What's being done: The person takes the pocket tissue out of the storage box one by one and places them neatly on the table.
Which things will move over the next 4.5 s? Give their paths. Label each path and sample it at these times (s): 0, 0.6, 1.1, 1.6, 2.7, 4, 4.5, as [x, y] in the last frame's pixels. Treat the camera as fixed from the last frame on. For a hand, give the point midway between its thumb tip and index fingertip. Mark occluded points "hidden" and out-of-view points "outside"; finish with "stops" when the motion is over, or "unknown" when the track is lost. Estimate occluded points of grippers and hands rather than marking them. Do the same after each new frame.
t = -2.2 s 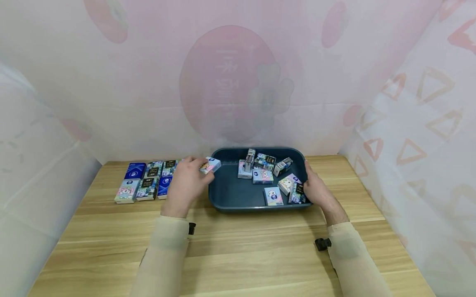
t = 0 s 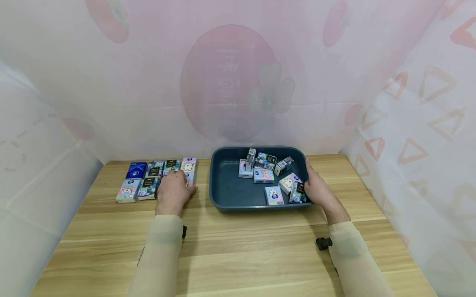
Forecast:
left hand: [185, 187] [191, 175] [215, 174] [235, 182] [270, 190] [276, 190] [271, 182]

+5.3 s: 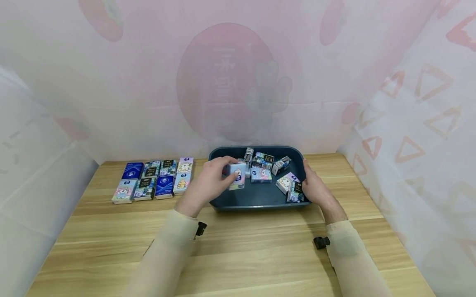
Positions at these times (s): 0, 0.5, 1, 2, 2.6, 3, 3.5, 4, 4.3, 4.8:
pastel blue tissue pack with penguin cartoon: [237, 176] [211, 175] [192, 184] [182, 204] stops
left hand: [233, 169] [207, 168] [188, 177] [178, 197] [172, 199] [177, 208] [178, 206] [178, 201] [190, 191] [214, 181]

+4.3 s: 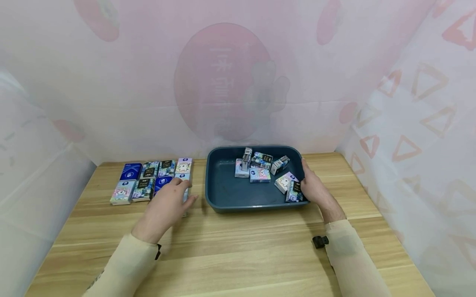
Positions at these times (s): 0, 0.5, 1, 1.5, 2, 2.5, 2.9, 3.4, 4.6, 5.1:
dark floral tissue pack: [247, 156] [247, 156] [247, 156] [247, 156] [247, 156] [247, 153] [244, 157] [239, 157] [203, 162] [188, 172]
left hand: [189, 191] [213, 182] [234, 173] [245, 164] [249, 162] [245, 161] [240, 161] [233, 157] [196, 160] [179, 171]

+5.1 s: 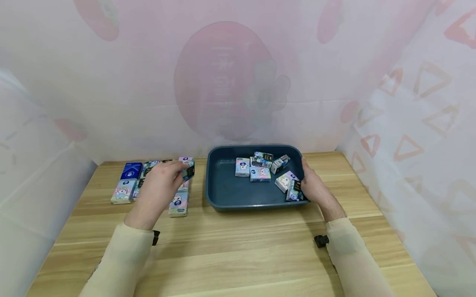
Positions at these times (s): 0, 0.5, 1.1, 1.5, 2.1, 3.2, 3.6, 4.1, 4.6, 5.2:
dark floral tissue pack: [187, 172] [173, 179] [161, 195] [159, 203] [159, 203] [161, 207] [161, 207] [160, 206] stops
left hand: [179, 171] [165, 177] [154, 195] [154, 205] [154, 205] [154, 206] [158, 208] [183, 198] [209, 189] [243, 188]

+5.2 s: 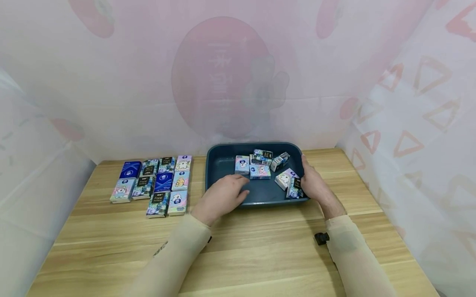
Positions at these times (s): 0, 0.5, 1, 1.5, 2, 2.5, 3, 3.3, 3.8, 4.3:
light blue tissue pack with pink cartoon: [260, 171] [260, 171] [260, 171] [263, 174] [262, 180] [257, 184] [244, 176] [230, 173] [206, 168] [174, 175]
left hand: [243, 187] [256, 178] [258, 177] [257, 178] [256, 183] [250, 187] [239, 177] [227, 173] [200, 168] [172, 174]

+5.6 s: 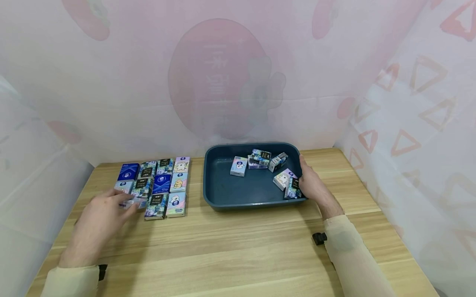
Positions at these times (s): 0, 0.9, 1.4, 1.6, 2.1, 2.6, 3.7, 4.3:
left hand: [131, 203] [132, 211] [129, 213] [133, 209] [165, 193] [195, 188] [257, 186] [278, 184]

